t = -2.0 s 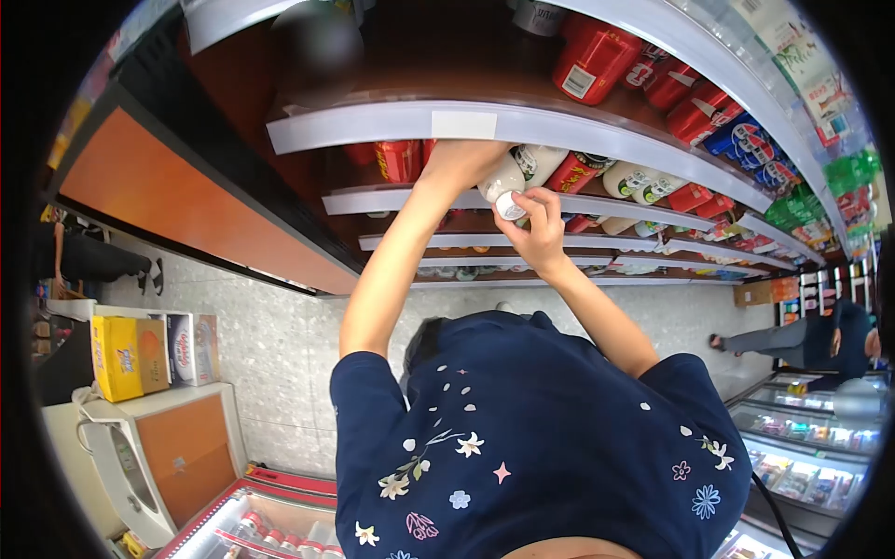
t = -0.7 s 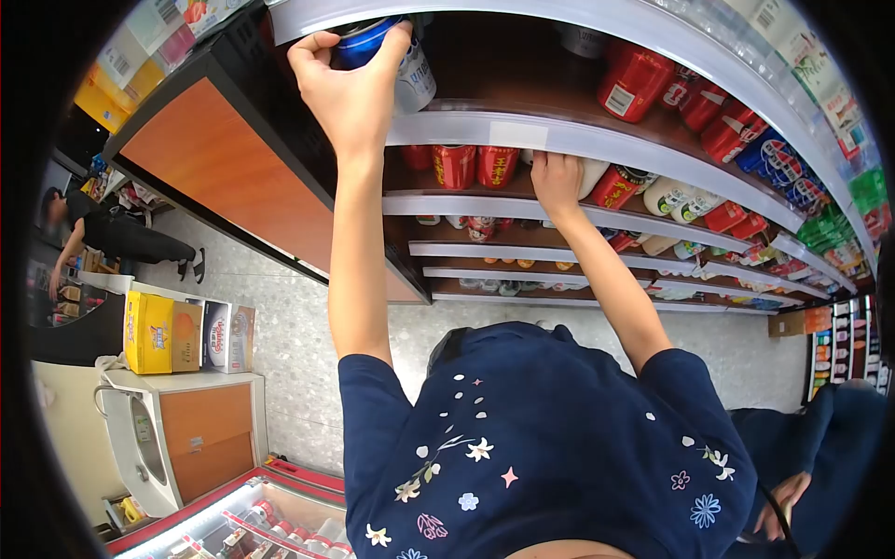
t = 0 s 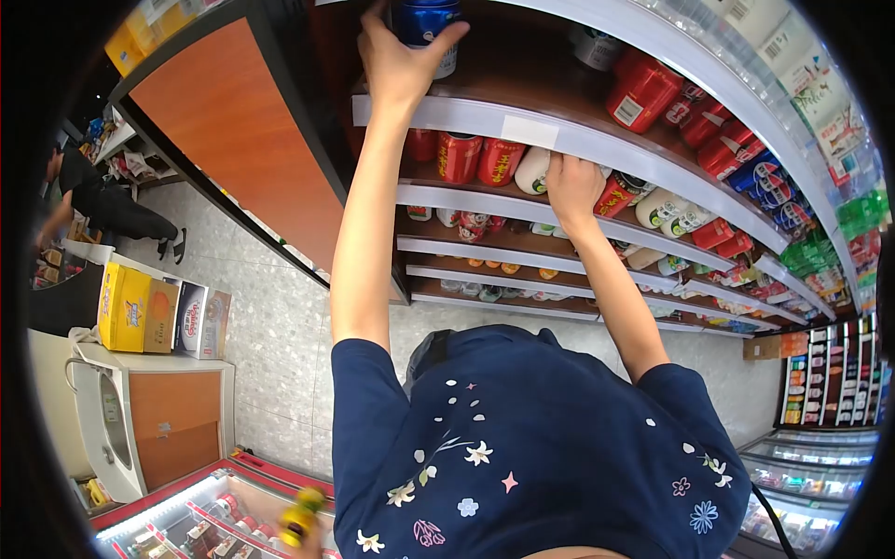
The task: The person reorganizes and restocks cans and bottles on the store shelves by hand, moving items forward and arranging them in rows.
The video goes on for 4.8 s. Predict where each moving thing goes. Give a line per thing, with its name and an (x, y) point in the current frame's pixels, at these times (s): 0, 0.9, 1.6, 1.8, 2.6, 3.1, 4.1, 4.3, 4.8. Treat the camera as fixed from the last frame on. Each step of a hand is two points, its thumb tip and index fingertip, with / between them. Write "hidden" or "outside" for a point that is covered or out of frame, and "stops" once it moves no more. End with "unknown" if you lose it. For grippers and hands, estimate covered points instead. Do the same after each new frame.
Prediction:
blue and silver can: (428, 31) (443, 18) (469, 28) (501, 26) (472, 10) (470, 9) hidden hidden hidden
blue and silver can: (594, 48) (594, 48) (594, 48) (594, 48) (594, 48) (553, 35) (469, 22) (468, 19) (473, 14)
left hand: (448, 19)/outside (470, 44)/(409, 23) (419, 31)/(372, 7) (438, 11)/outside (436, 35)/(421, 10) (444, 31)/(409, 0) (439, 38)/outside (440, 38)/outside (448, 33)/outside
right hand: (554, 149)/(559, 138) (506, 216)/(490, 202) (451, 50)/(488, 25) (478, 38)/(502, 29) (453, 6)/outside (565, 24)/(582, 9) outside outside (568, 9)/outside

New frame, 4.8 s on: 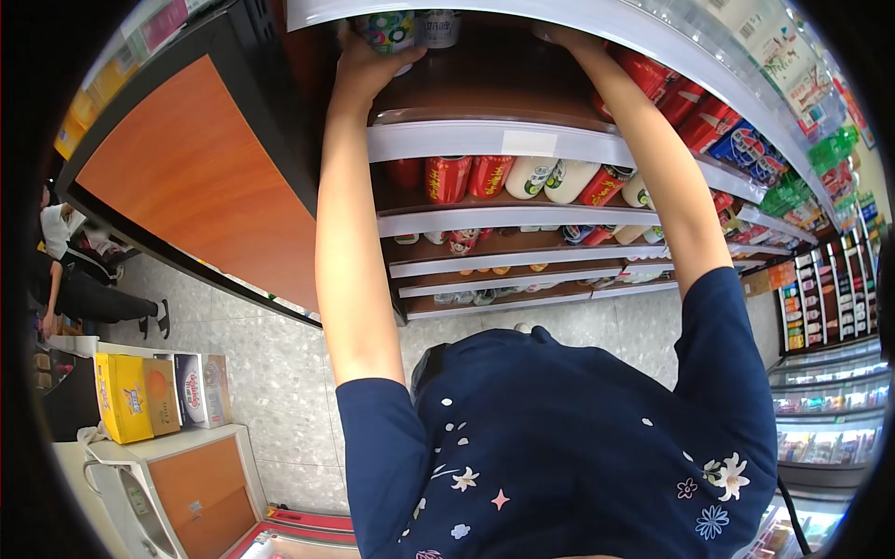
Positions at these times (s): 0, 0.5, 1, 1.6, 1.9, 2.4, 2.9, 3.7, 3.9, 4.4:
blue and silver can: (548, 32) (550, 32) (478, 53) (444, 42) stops
left hand: (423, 48)/(370, 12) (419, 48)/(359, 19) (398, 19)/(362, 7) (386, 8)/(364, 15) (415, 14)/outside (458, 81)/(404, 77) (520, 120)/(498, 92) (524, 117)/(496, 103) (518, 116)/(493, 103) (511, 114)/(469, 100)
right hand: (534, 5)/outside outside (469, 24)/outside (430, 27)/outside (548, 176)/(555, 137) (549, 325)/(545, 312) (591, 373)/(588, 368) (597, 415)/(599, 420) (584, 399)/(583, 404) (580, 390)/(580, 394)

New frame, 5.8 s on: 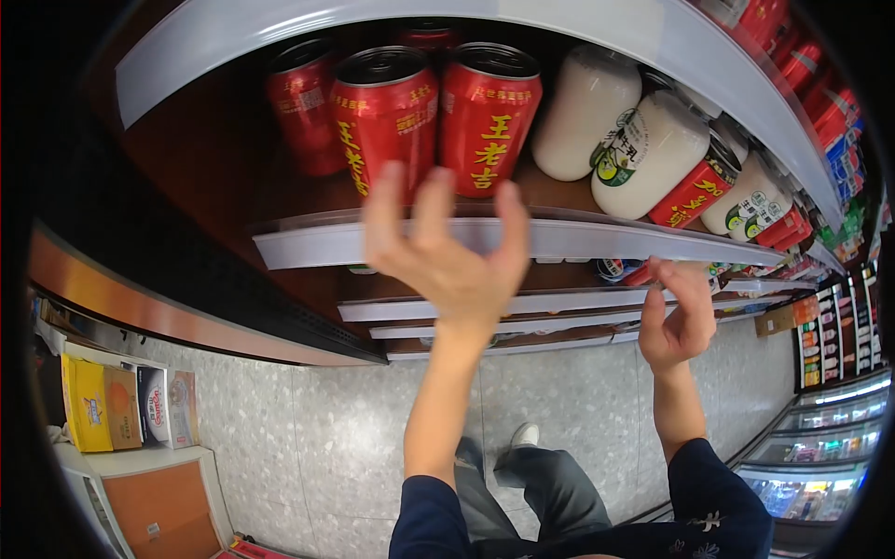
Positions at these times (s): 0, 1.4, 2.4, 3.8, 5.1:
red Wanglaoji can: (308, 109) (296, 128) (280, 221) outside hidden
red Wanglaoji can: (385, 119) (383, 126) (419, 131) stops
left hand: (515, 186)/(440, 156) (323, 146)/(283, 113) (342, 226)/(209, 174) unknown
right hand: (650, 284)/(663, 266) (425, 153)/(425, 87) unknown

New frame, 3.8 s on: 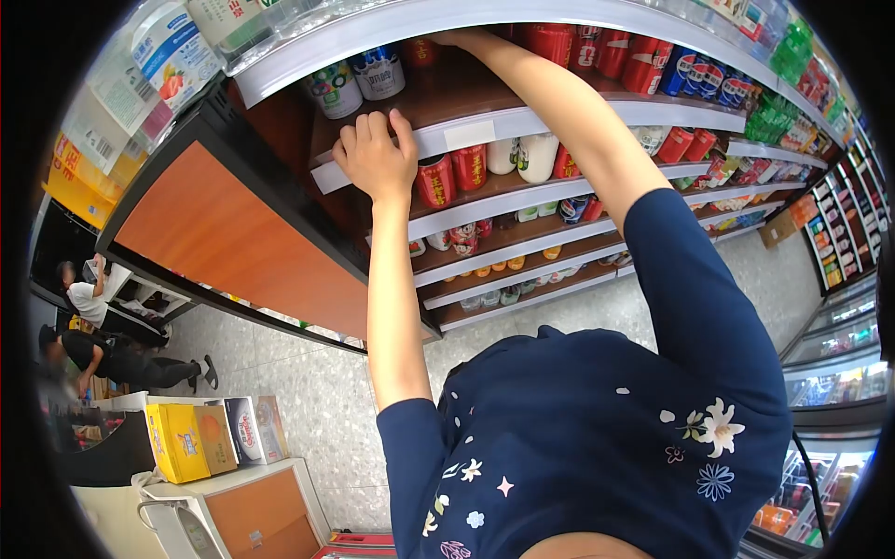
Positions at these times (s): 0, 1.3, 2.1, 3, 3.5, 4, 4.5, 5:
red Wanglaoji can: (550, 45) (506, 58) (421, 52) (422, 51) hidden hidden hidden hidden
red Wanglaoji can: hidden (551, 42) (551, 42) (494, 52) (424, 62) stops
red Wanglaoji can: hidden hidden hidden hidden (533, 37) (529, 34) (529, 38) (448, 73)
right hand: (408, 33)/(421, 18) (486, 81)/(507, 52) (398, 48)/(413, 25) (472, 30)/(494, 11) (407, 70)/(425, 36) (504, 12)/outside (510, 10)/(515, 3) (440, 66)/(454, 50)

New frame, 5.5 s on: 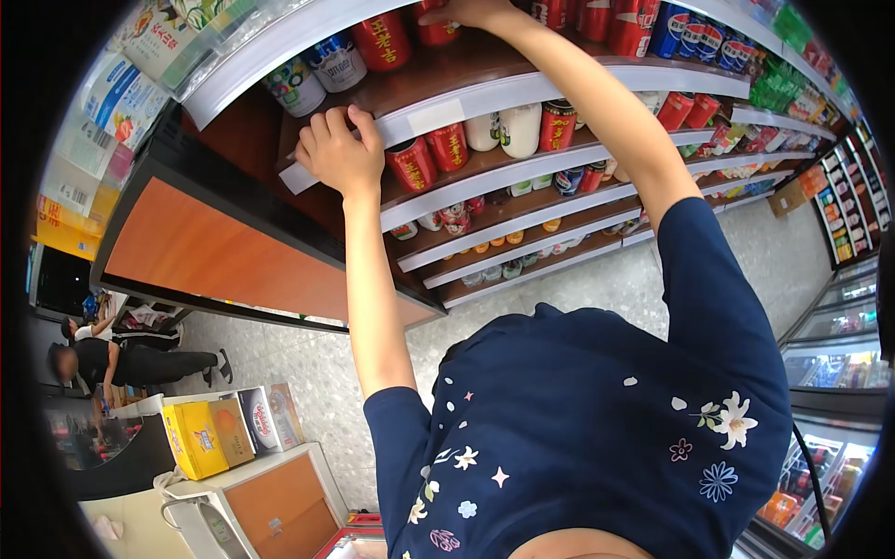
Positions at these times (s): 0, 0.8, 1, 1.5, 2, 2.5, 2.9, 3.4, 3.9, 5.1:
red Wanglaoji can: (438, 22) (420, 14) (420, 14) (420, 14) hidden hidden hidden hidden hidden hidden
red Wanglaoji can: hidden hidden hidden (485, 1) (429, 23) (424, 25) (419, 26) (419, 26) (419, 26) hidden
red Wanglaoji can: (411, 165) (411, 165) (411, 165) (411, 165) (411, 165) (411, 165) (411, 160) (464, 176) (448, 45) (435, 23)
left hand: (354, 108)/(347, 116) (351, 108)/(345, 116) (352, 108)/(346, 116) (352, 110)/(347, 117) (353, 108)/(347, 115) (352, 158)/(342, 153) (432, 162)/(382, 150) (477, 184)/(420, 156) (440, 173)/(433, 171) (474, 157)/(423, 135)
right hand: (424, 7)/outside outside outside outside (419, 11)/outside (432, 17)/outside (465, 152)/(453, 145) (461, 221)/(459, 130) (440, 61)/(460, 17) (587, 205)/(587, 200)

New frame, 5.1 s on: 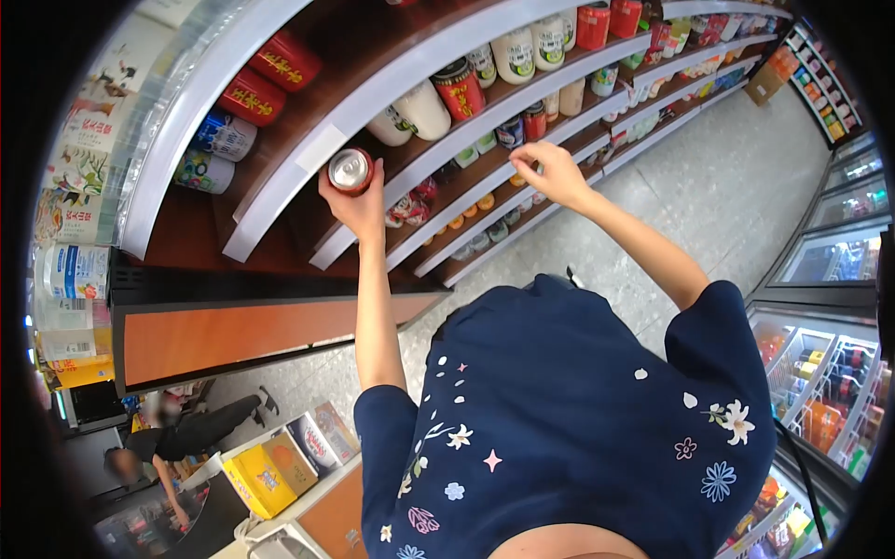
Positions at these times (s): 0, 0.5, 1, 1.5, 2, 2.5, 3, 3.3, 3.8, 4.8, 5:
red Wanglaoji can: (351, 172) (266, 154) (250, 121) (249, 121) (247, 122) (244, 123) (254, 120) (254, 120) (247, 117) (240, 125) (244, 125)
red Wanglaoji can: (593, 25) (593, 25) (593, 25) (593, 25) (593, 25) (593, 25) (596, 23) (610, 51) (294, 70) (280, 80) (283, 77)
left hand: (382, 162)/(327, 163) (293, 141)/(231, 138) (264, 96)/(213, 107) (270, 121)/(225, 124) (271, 121)/(216, 119) (266, 124)/(209, 130) (259, 174)/(201, 183) (262, 158)/(214, 166) (280, 120)/(219, 128) (291, 111)/(204, 123) (302, 106)/(202, 136)
right hand: (514, 164)/(514, 158) (459, 249)/(456, 243) (496, 258)/(494, 254) (499, 267)/(497, 266) (508, 276)/(506, 275) (597, 103)/(602, 95) (584, 27)/(610, 13) (589, 62)/(633, 37) (297, 105)/(296, 31) (297, 106)/(304, 49) (388, 110)/(384, 79)

